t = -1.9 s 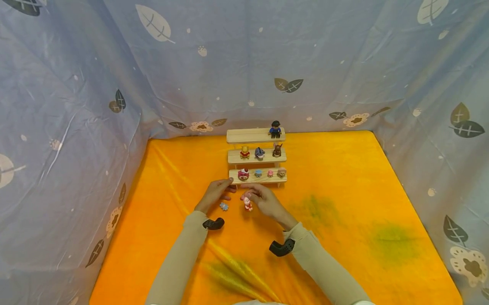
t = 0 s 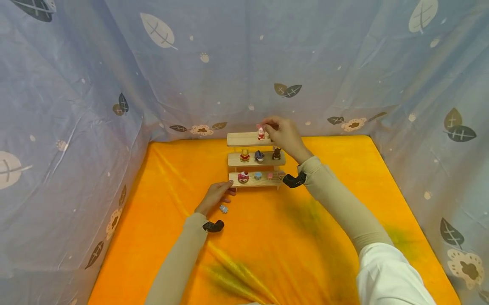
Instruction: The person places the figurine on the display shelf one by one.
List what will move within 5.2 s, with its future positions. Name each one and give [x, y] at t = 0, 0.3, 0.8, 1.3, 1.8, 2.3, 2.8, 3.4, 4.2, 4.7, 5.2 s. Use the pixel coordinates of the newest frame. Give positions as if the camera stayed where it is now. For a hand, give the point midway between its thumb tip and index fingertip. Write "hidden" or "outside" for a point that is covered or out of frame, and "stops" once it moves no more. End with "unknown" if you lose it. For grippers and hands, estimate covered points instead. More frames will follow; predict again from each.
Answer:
pink and white pig figurine: [261, 133] [263, 125] [259, 115] [258, 121] [258, 125] [257, 132] stops
right hand: [263, 124] [265, 116] [262, 104] [261, 111] [261, 117] [258, 121] [259, 125] [259, 126] [244, 129] [246, 157] [236, 185]

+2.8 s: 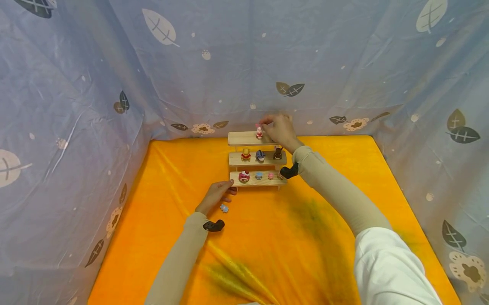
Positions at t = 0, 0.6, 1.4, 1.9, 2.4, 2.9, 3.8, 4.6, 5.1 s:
right hand: [261, 124] [261, 125] [246, 128] [248, 157] [237, 185] [229, 202] [221, 215] [222, 213] [229, 207]

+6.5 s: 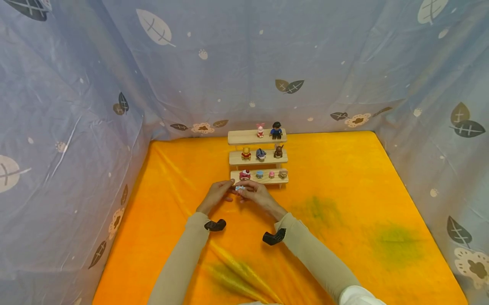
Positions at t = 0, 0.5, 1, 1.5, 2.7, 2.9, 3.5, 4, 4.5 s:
small light blue figurine: [240, 188] [238, 184] [242, 171] [244, 156] [239, 118] [240, 115] [241, 127] [242, 132] [242, 133]
right hand: [239, 189] [238, 184] [242, 172] [244, 155] [239, 119] [239, 116] [241, 127] stops

